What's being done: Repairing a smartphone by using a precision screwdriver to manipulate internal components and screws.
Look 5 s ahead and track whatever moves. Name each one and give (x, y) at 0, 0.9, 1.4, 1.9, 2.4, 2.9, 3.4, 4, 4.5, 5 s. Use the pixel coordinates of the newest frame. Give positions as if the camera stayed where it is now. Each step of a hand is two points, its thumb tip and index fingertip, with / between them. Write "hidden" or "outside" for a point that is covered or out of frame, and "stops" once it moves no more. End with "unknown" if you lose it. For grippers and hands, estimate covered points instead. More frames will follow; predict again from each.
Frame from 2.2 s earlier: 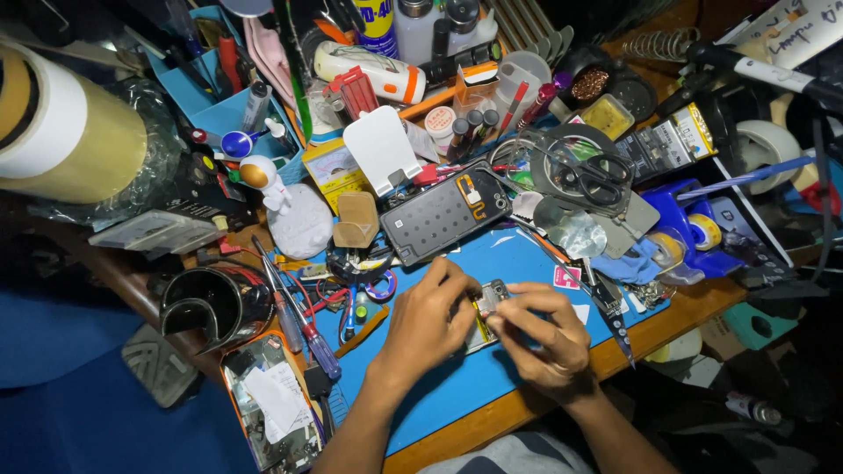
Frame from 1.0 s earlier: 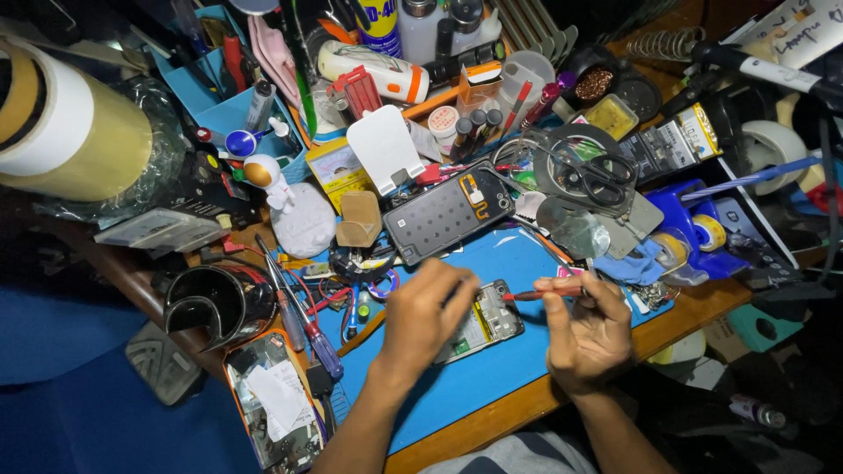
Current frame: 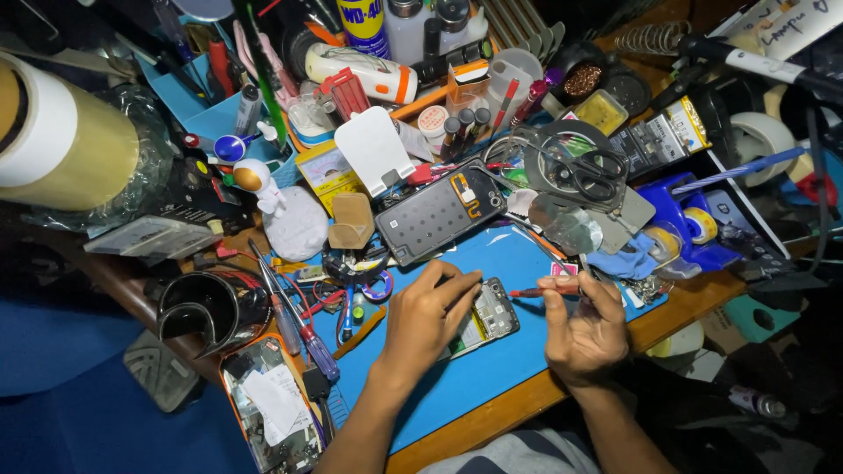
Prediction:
red precision screwdriver: (544, 291) (521, 295) (507, 294) (507, 293) (506, 295) (512, 296) (516, 296) (522, 293) (524, 295) (537, 291)
left hand: (474, 286)/(481, 280) (476, 291)/(481, 287) (477, 291)/(481, 287) (477, 292)/(482, 287) (476, 291)/(481, 287) (477, 292)/(480, 289) (477, 292)/(482, 289) (477, 292)/(480, 288) (476, 294)/(481, 289) (490, 302)/(487, 280)
right hand: (550, 291)/(586, 274) (515, 294)/(538, 283) (500, 301)/(510, 283) (502, 301)/(510, 290) (500, 302)/(508, 291) (509, 301)/(522, 294) (510, 293)/(527, 283) (516, 291)/(527, 276) (512, 296)/(529, 280) (540, 298)/(572, 278)

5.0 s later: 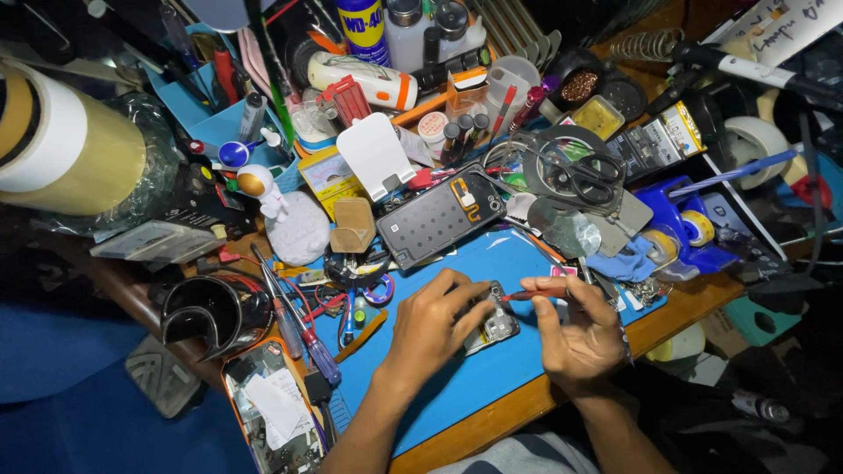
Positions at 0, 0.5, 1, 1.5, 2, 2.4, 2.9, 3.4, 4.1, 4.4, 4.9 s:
red precision screwdriver: (537, 294) (540, 292) (534, 298) (530, 300) (512, 303) (502, 300) (503, 303) (500, 302) (509, 302) stops
left hand: (491, 305)/(488, 284) (449, 271)/(445, 256) (461, 279)/(460, 262) (481, 298)/(479, 286) stops
right hand: (540, 301)/(572, 280) (549, 299)/(581, 272) (536, 304)/(559, 284) (525, 304)/(546, 284) (500, 313)/(522, 295) (508, 313)/(507, 296) (505, 313)/(509, 297) (496, 316)/(507, 300) (519, 311)/(520, 293) (509, 311)/(521, 300) (514, 313)/(524, 293)

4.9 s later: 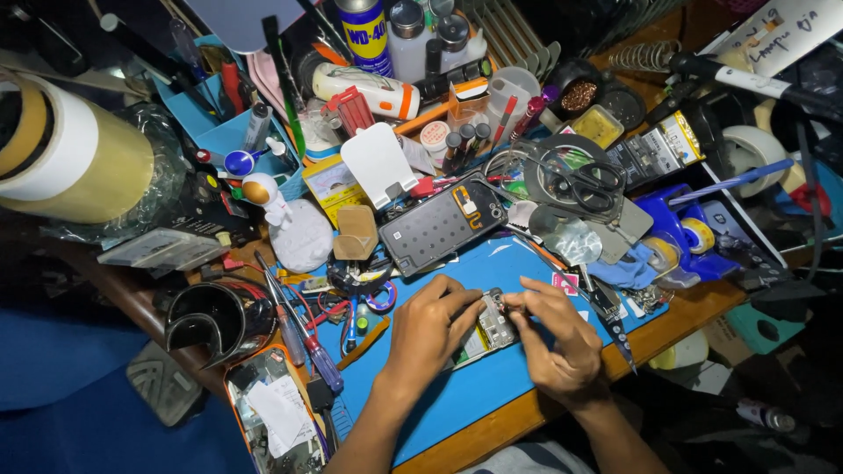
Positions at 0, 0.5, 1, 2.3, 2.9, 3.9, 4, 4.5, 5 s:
red precision screwdriver: (514, 308) (519, 306) (532, 308) (522, 308) stops
right hand: (516, 318)/(525, 299) (523, 313)/(526, 294) (536, 311)/(564, 294) (516, 313)/(530, 295) (521, 311)/(530, 293) (527, 307)/(542, 290) stops

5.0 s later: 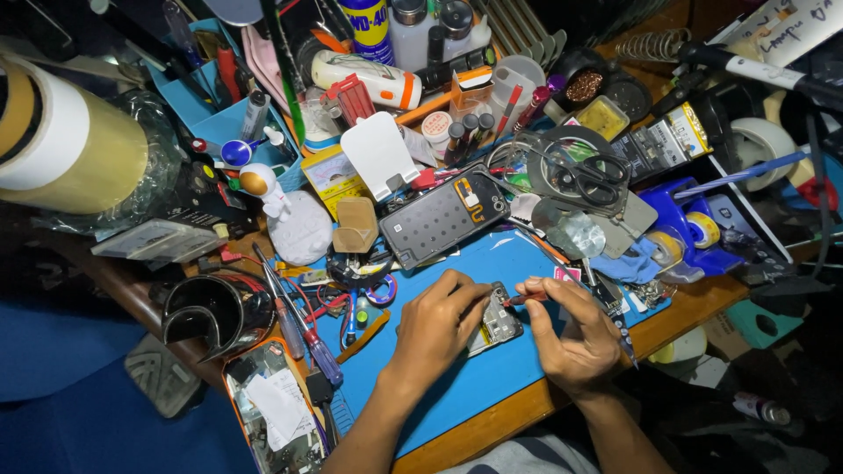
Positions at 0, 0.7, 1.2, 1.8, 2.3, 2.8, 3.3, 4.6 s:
red precision screwdriver: (527, 298) (526, 299) (526, 298) (517, 304) (520, 303) (522, 304) (530, 305) (544, 312)
left hand: (489, 300)/(491, 286) (489, 300)/(491, 288) (490, 300)/(491, 286) (489, 300)/(491, 287) (490, 300)/(491, 288) (489, 299)/(491, 287) (503, 315)/(496, 285) (502, 311)/(500, 299)
right hand: (531, 302)/(545, 284) (529, 302)/(542, 284) (530, 303)/(543, 285) (515, 311)/(528, 300) (523, 312)/(537, 292) (527, 312)/(528, 290) (533, 312)/(556, 293) (547, 313)/(571, 291)

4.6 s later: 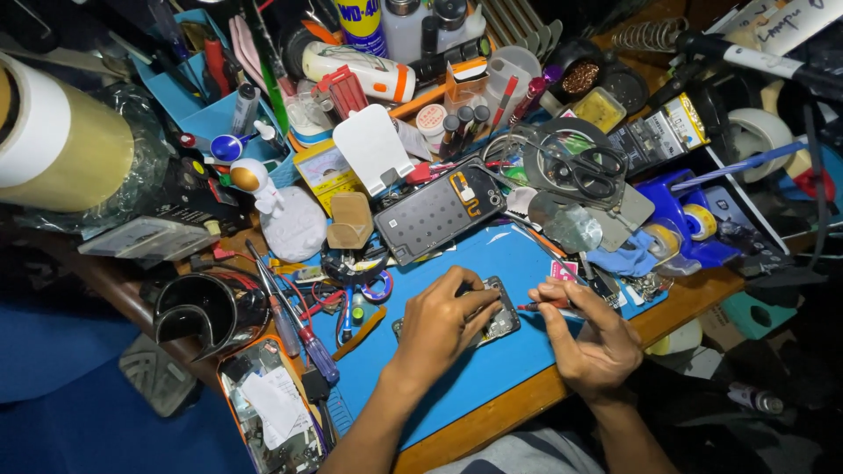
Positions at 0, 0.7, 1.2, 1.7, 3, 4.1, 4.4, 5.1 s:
red precision screwdriver: (541, 307) (528, 309) (519, 310) (518, 311) (521, 313) (530, 312) (534, 310) (541, 307)
right hand: (544, 308)/(568, 286) (523, 316)/(541, 297) (522, 317)/(536, 304) (523, 322)/(529, 310) (526, 320)/(540, 306) (527, 321)/(541, 301) (545, 318)/(548, 295) (549, 312)/(578, 295)

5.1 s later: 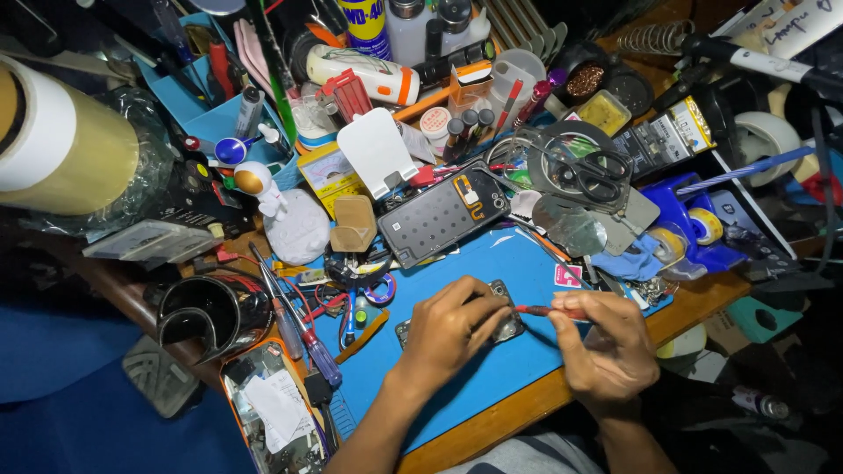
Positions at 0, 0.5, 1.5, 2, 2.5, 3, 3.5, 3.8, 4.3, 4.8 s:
red precision screwdriver: (545, 311) (549, 314) (550, 321) (549, 321) (550, 323) (536, 326) (531, 327) (537, 328) stops
left hand: (509, 312)/(505, 301) (450, 256)/(442, 231) (497, 297)/(492, 280) (497, 297)/(491, 279) (497, 298)/(491, 280) (497, 297)/(492, 279) (498, 298)/(490, 280) (497, 298)/(491, 278) (496, 295)/(491, 281) (442, 248)/(423, 227)
right hand: (554, 315)/(583, 299) (555, 315)/(583, 297) (550, 319)/(565, 303) (549, 318)/(563, 302) (552, 318)/(564, 303) (529, 331)/(550, 322) (533, 344)/(545, 331) (540, 335)/(558, 326) (538, 340)/(554, 330) (534, 343)/(549, 326)

